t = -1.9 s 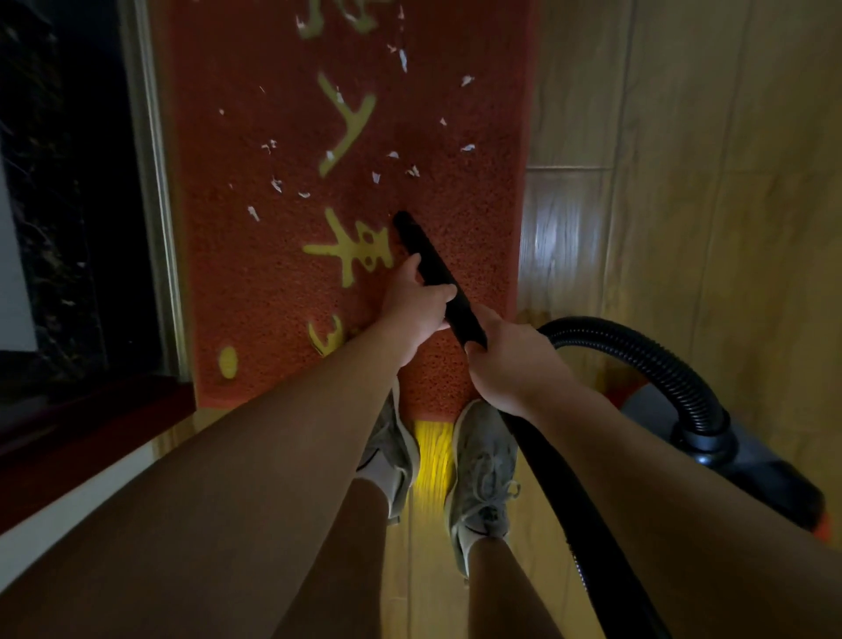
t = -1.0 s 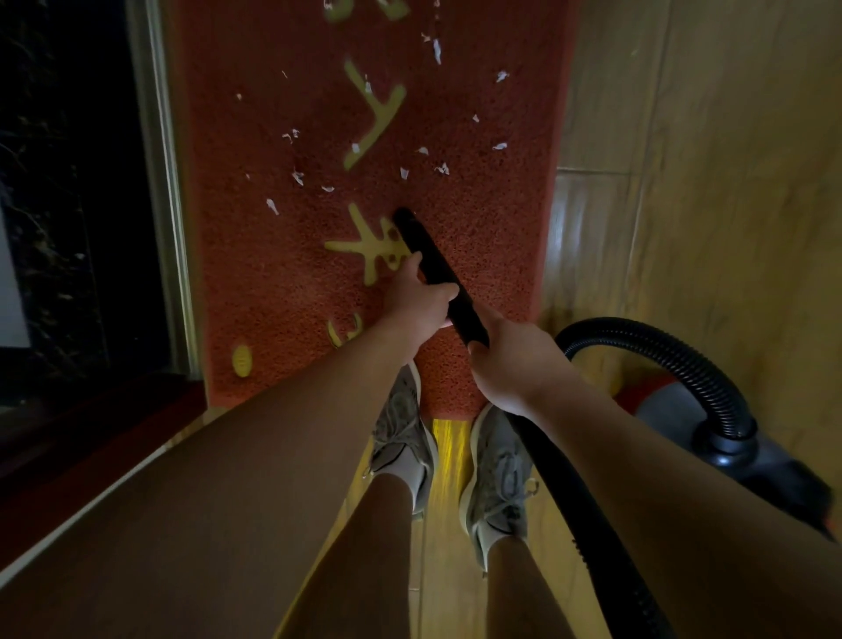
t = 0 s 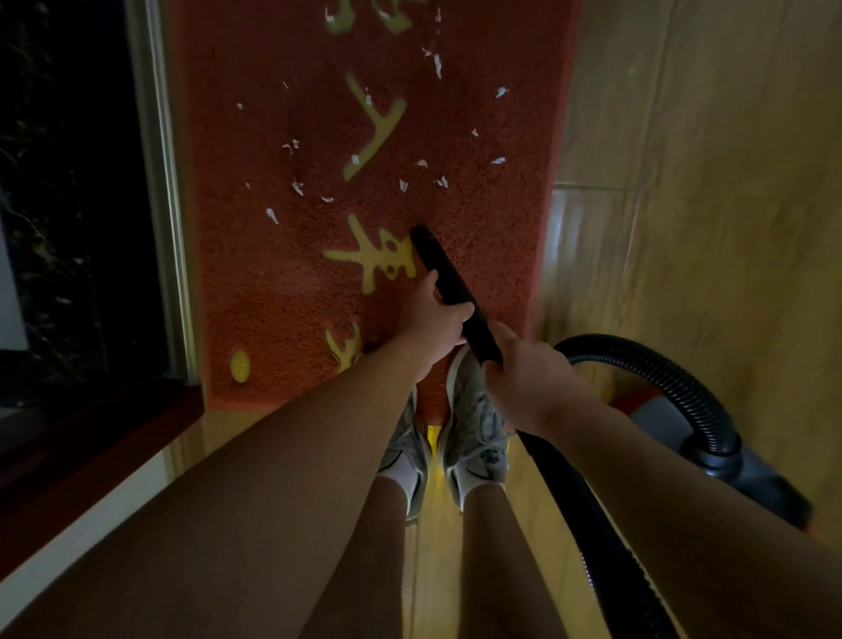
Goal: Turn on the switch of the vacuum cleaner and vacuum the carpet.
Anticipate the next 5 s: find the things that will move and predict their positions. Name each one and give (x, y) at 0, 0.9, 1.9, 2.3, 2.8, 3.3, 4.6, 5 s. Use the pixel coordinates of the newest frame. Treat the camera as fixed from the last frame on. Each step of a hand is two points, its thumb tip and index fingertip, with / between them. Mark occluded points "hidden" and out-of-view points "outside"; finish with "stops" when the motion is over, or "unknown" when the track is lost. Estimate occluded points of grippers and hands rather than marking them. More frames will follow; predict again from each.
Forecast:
black vacuum hose with nozzle: (475, 328) (482, 321) (447, 323) (468, 318) (469, 315) (434, 306) (351, 275) (333, 283)
left hand: (471, 306)/(435, 270) (474, 298)/(439, 265) (441, 300)/(415, 268) (462, 295)/(430, 262) (463, 291)/(431, 257) (427, 284)/(395, 252) (342, 253)/(312, 228) (324, 263)/(294, 240)
right hand: (487, 353)/(481, 323) (494, 343)/(487, 316) (454, 344)/(444, 313) (479, 342)/(477, 313) (478, 339)/(473, 308) (440, 330)/(429, 291) (357, 294)/(346, 252) (335, 304)/(325, 260)

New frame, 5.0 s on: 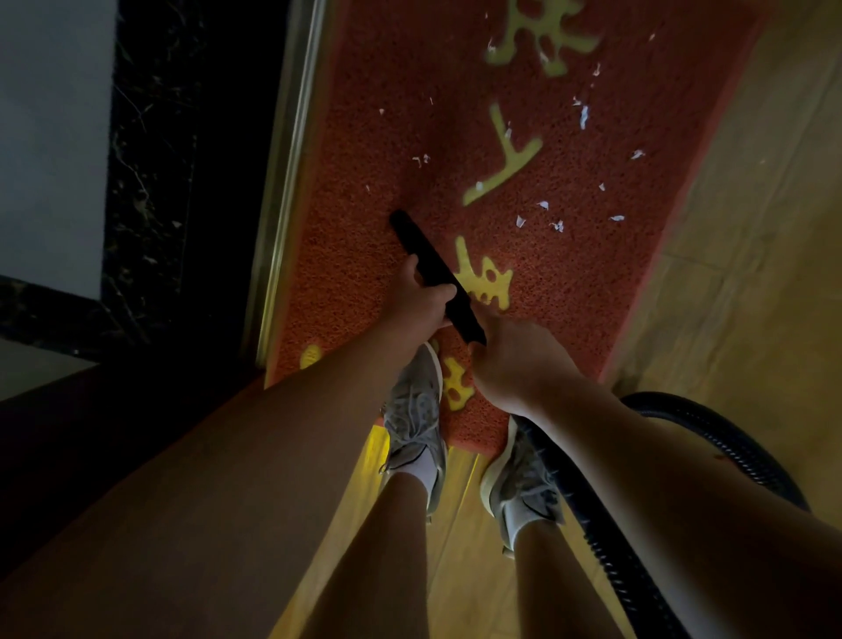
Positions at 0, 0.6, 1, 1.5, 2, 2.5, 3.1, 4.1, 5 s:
black vacuum hose with nozzle: (459, 311) (429, 311) (418, 297) (430, 287) (432, 277) (437, 287) (417, 295) (416, 297) (418, 289)
left hand: (451, 288)/(416, 256) (420, 290)/(393, 259) (406, 276)/(377, 244) (419, 264)/(388, 234) (421, 253)/(389, 224) (426, 264)/(393, 233) (406, 276)/(380, 247) (404, 278)/(379, 249) (407, 269)/(381, 239)
right hand: (472, 337)/(462, 288) (442, 338)/(432, 298) (429, 322)/(420, 276) (438, 310)/(432, 269) (441, 301)/(433, 255) (445, 309)/(439, 268) (426, 318)/(418, 273) (428, 319)/(418, 280) (429, 311)/(423, 264)

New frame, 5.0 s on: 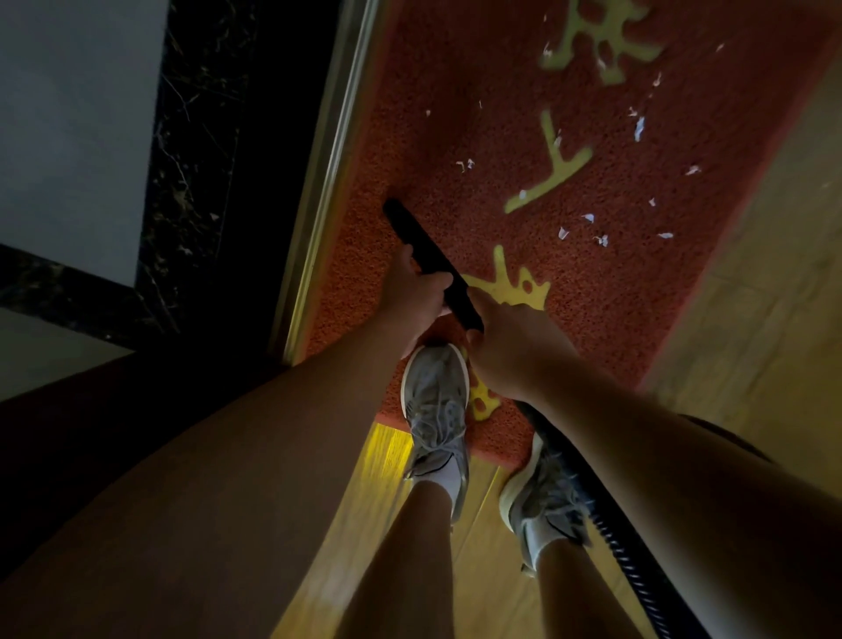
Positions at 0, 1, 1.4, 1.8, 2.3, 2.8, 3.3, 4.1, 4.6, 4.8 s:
black vacuum hose with nozzle: (458, 299) (458, 295) (472, 303) (469, 301) (463, 298) (480, 306) (511, 275) (551, 284) (574, 310) (576, 315)
left hand: (447, 277)/(420, 244) (448, 276)/(420, 243) (461, 283)/(441, 256) (457, 280)/(430, 249) (449, 280)/(430, 250) (468, 285)/(439, 254) (501, 252)/(464, 217) (543, 260)/(505, 221) (567, 284)/(533, 244) (569, 290)/(536, 248)
right hand: (471, 324)/(466, 275) (474, 323)/(466, 276) (486, 332)/(477, 286) (486, 328)/(473, 287) (476, 324)/(465, 282) (494, 332)/(486, 290) (532, 302)/(519, 255) (574, 313)/(562, 258) (601, 341)/(589, 292) (602, 349)/(591, 303)

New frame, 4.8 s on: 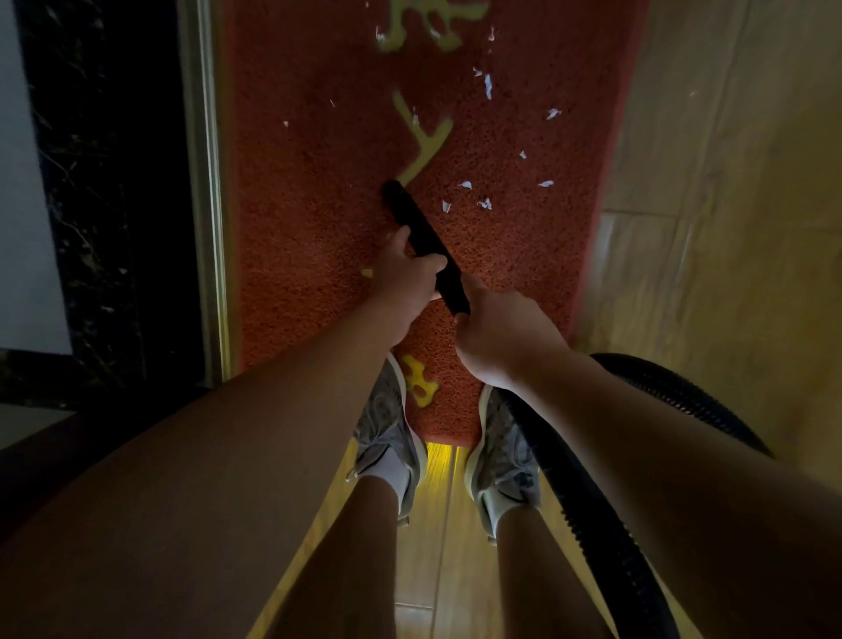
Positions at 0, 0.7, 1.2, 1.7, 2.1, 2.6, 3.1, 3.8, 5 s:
black vacuum hose with nozzle: (450, 283) (412, 281) (419, 288) (415, 278) (417, 286) (433, 296) (464, 302) (502, 316) (561, 327)
left hand: (441, 261)/(409, 228) (398, 259)/(366, 229) (407, 265)/(379, 235) (403, 255)/(372, 226) (406, 265)/(376, 239) (422, 274)/(391, 245) (456, 278)/(423, 244) (495, 291)/(463, 252) (558, 304)/(533, 257)
right hand: (467, 312)/(454, 269) (428, 309)/(414, 257) (431, 316)/(420, 273) (429, 304)/(417, 258) (431, 311)/(417, 275) (451, 322)/(435, 275) (482, 333)/(466, 281) (525, 347)/(514, 301) (578, 359)/(578, 319)

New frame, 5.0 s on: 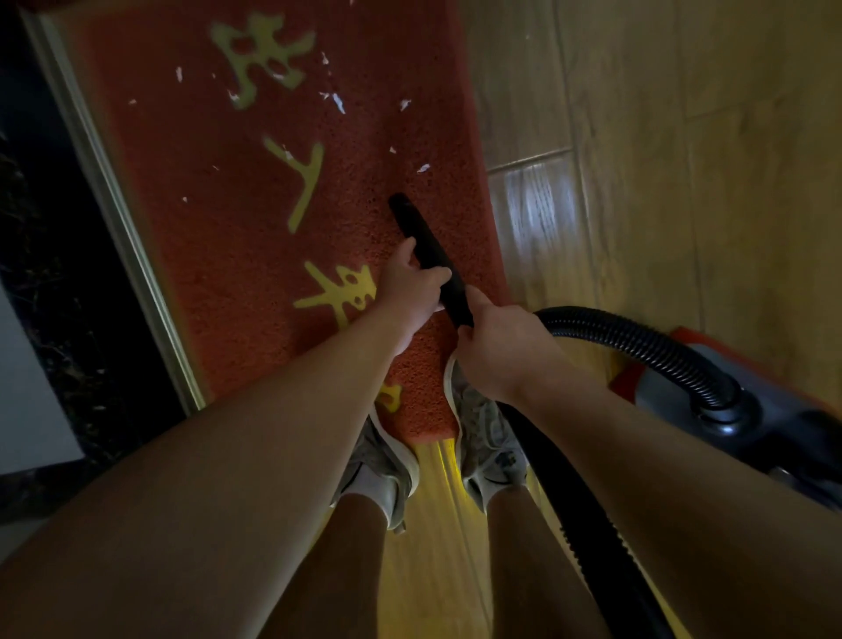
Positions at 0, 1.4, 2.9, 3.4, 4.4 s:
black vacuum hose with nozzle: (454, 295) (438, 234) (405, 187) (380, 194) (375, 149)
left hand: (445, 275)/(416, 239) (430, 211)/(402, 178) (396, 165)/(369, 135) (373, 172)/(345, 144) (368, 131)/(342, 103)
right hand: (467, 320)/(466, 282) (448, 253)/(448, 223) (408, 200)/(409, 170) (376, 210)/(375, 170) (373, 164)/(367, 122)

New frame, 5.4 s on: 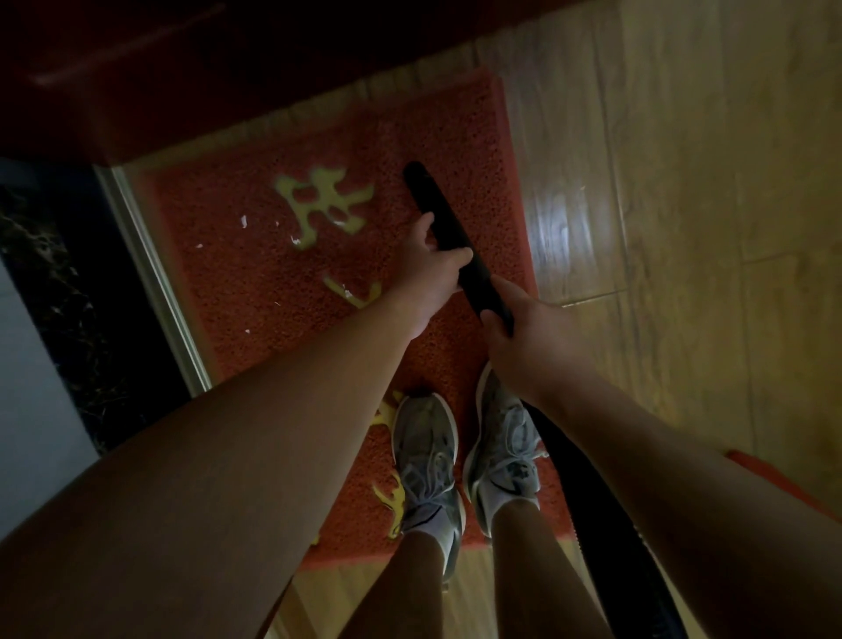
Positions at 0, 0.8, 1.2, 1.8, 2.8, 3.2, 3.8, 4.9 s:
black vacuum hose with nozzle: (476, 281) (439, 299) (420, 311) (415, 342) (412, 392) (395, 395) (356, 383) (310, 397)
left hand: (467, 256)/(432, 218) (428, 273)/(391, 241) (407, 287)/(372, 256) (403, 316)/(369, 285) (402, 369)/(367, 339) (385, 372)/(350, 343) (344, 364)/(313, 341) (298, 382)/(272, 364)
right hand: (486, 306)/(482, 266) (449, 323)/(435, 288) (430, 334)/(414, 297) (423, 367)/(407, 331) (420, 420)/(411, 390) (400, 423)/(385, 387) (363, 409)/(349, 372) (315, 422)/(303, 385)

